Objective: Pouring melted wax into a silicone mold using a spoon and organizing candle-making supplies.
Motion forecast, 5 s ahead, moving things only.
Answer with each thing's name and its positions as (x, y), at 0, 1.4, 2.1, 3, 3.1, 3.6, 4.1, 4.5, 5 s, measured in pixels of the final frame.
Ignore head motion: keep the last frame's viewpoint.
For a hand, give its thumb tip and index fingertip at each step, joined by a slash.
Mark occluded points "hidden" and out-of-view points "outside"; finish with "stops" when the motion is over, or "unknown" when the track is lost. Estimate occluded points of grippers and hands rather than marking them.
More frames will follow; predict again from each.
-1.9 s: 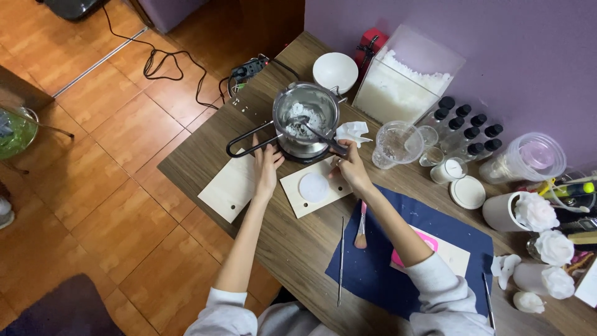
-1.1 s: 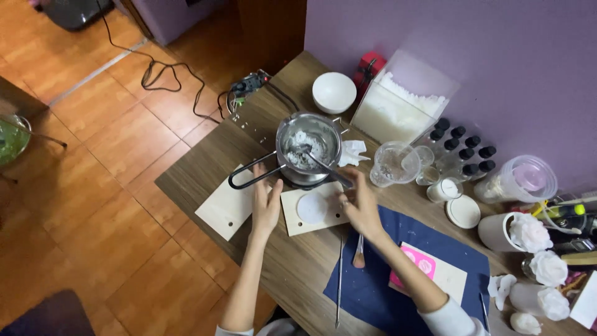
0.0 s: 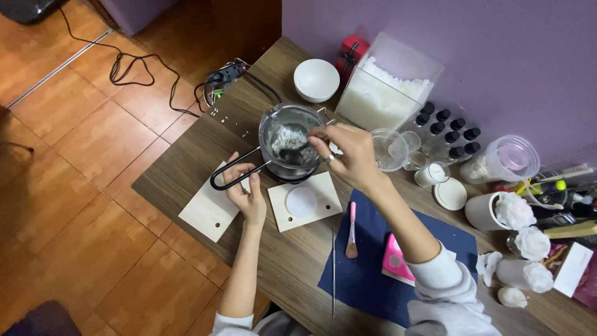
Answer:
metal spoon: (306, 146) (314, 130) (315, 134) (313, 156) (309, 163) (321, 144) (319, 146) (329, 135) (331, 134)
left hand: (255, 171)/(236, 156) (249, 173)/(239, 156) (253, 174)/(245, 159) (235, 173)/(238, 162) (239, 173)/(241, 163) (241, 172)/(246, 167) stops
right hand: (310, 136)/(309, 137) (338, 110)/(328, 115) (331, 134)/(325, 133) (324, 157)/(325, 160) (323, 158)/(319, 160) (344, 132)/(335, 131) (346, 129)/(335, 133) (361, 119)/(349, 122) (365, 118)/(351, 122)

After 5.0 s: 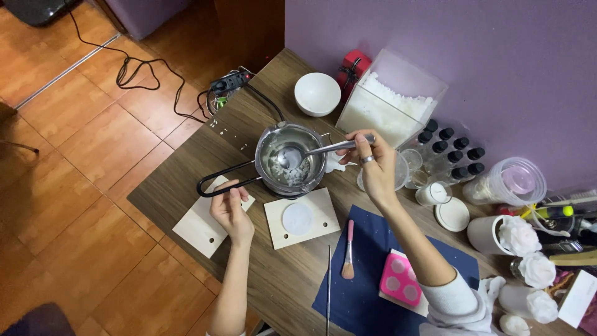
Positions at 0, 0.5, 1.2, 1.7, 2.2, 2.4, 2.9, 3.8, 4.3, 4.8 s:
metal spoon: (325, 149) (395, 188) (438, 297) (431, 294) (431, 295) (432, 297) (432, 300) (433, 307) (430, 316) (430, 317)
left hand: (233, 187)/(238, 183) (223, 194)/(225, 195) (231, 190)/(230, 195) (232, 188)/(233, 194) stops
right hand: (360, 134)/(346, 137) (456, 179)/(438, 178) (490, 314)/(473, 306) (477, 310)/(460, 302) (476, 315)/(458, 305) (476, 317)/(457, 307) (475, 322)/(456, 311) outside/(451, 323) outside/(445, 335) outside

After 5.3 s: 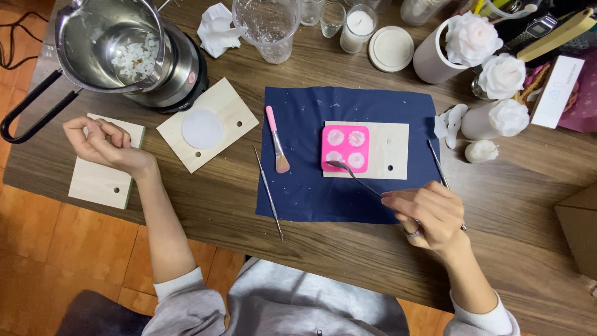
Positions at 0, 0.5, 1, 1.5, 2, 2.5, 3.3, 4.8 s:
metal spoon: (367, 186) (429, 110) (125, 38) (122, 39) (135, 25) (345, 96) (389, 157) (385, 158)
left hand: (90, 123)/(99, 129) (89, 124)/(98, 130) (106, 125)/(117, 125) (113, 124)/(124, 128) (118, 124)/(128, 127) (107, 124)/(119, 126) stops
right hand: (403, 211)/(387, 203) (501, 114)/(480, 115) (160, 6)/(150, 12) (139, 3)/(131, 16) outside (413, 65)/(396, 71) (440, 150)/(421, 152) (436, 151)/(416, 156)

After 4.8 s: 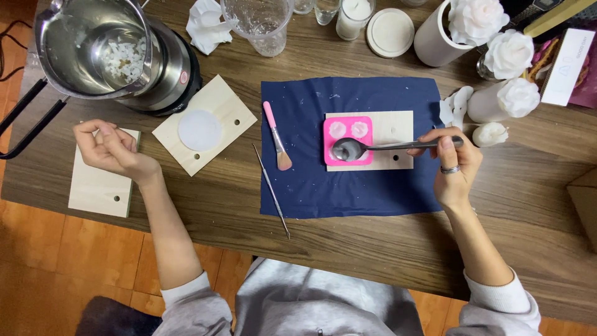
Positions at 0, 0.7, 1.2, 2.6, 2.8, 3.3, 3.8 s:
right hand: (446, 136)/(424, 142) (451, 128)/(430, 132) (436, 134)/(416, 139) (426, 137)/(409, 141) (427, 137)/(408, 141) (425, 140)/(406, 144) (438, 136)/(417, 140)

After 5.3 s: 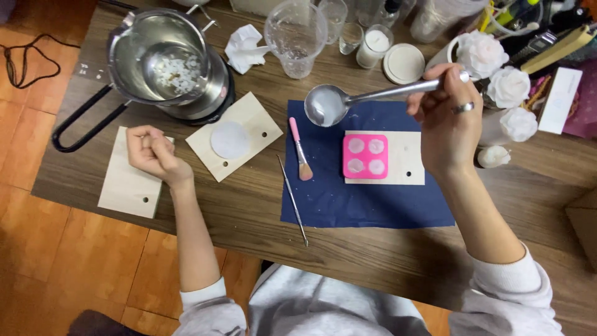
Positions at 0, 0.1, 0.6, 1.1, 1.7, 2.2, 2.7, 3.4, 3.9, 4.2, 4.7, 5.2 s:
metal spoon: (381, 93) (378, 99) (258, 47) (179, 49) (170, 55) (161, 58) (134, 70) (162, 43) (168, 48) (160, 74) (154, 64) (174, 52)
wooden board with two holes: (234, 136) (234, 136) (234, 136) (234, 136) (234, 136) (234, 136) (234, 136) (235, 140) (244, 151) (239, 149) stops
round translucent silicone mold: (229, 140) (229, 140) (229, 140) (229, 140) (229, 140) (229, 140) (229, 140) (229, 140) (229, 140) (229, 140) (229, 140) (241, 151)
left hand: (150, 130)/(157, 133) (150, 129)/(157, 132) (159, 130)/(167, 133) (158, 132)/(168, 138) (160, 129)/(171, 138) (161, 126)/(175, 136) (180, 124)/(182, 136) (250, 174)/(194, 139) (252, 194)/(207, 148) (220, 157)/(172, 121) (162, 139)/(154, 137) (260, 173)/(239, 133)
right hand: (456, 71)/(427, 75) (452, 73)/(425, 78) (335, 11)/(313, 22) (205, 26)/(195, 35) (169, 52)/(173, 53) (156, 33)/(157, 35) (144, 50)/(152, 56) (169, 32)/(177, 40) (169, 33)/(180, 39) (167, 59)/(169, 58) (173, 46)/(168, 48) (185, 36)/(182, 38)

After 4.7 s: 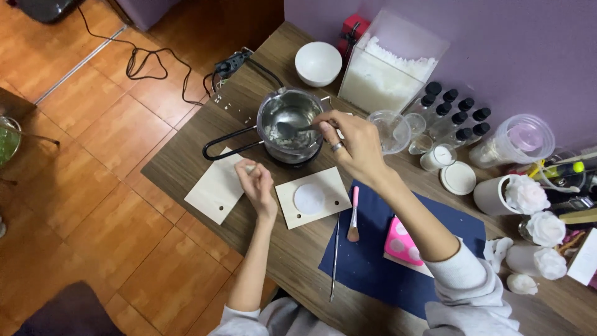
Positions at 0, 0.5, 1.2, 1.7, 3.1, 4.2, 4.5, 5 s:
metal spoon: (302, 129) (315, 124) (315, 121) (314, 119) (320, 120) (319, 107) (322, 122) (312, 115)
round translucent silicone mold: (310, 199) (311, 196) (306, 201) (296, 198) (305, 199) stops
left hand: (262, 168)/(255, 164) (317, 219)/(315, 183) (315, 212)/(312, 189) (310, 208)/(305, 188) (316, 210)/(306, 185) (315, 209)/(312, 189) stops
right hand: (321, 124)/(314, 122) (328, 119)/(322, 117) (335, 113)/(327, 115) (331, 112)/(322, 114) (343, 102)/(332, 109) (335, 98)/(329, 100) (343, 100)/(332, 109) (331, 105)/(321, 107)

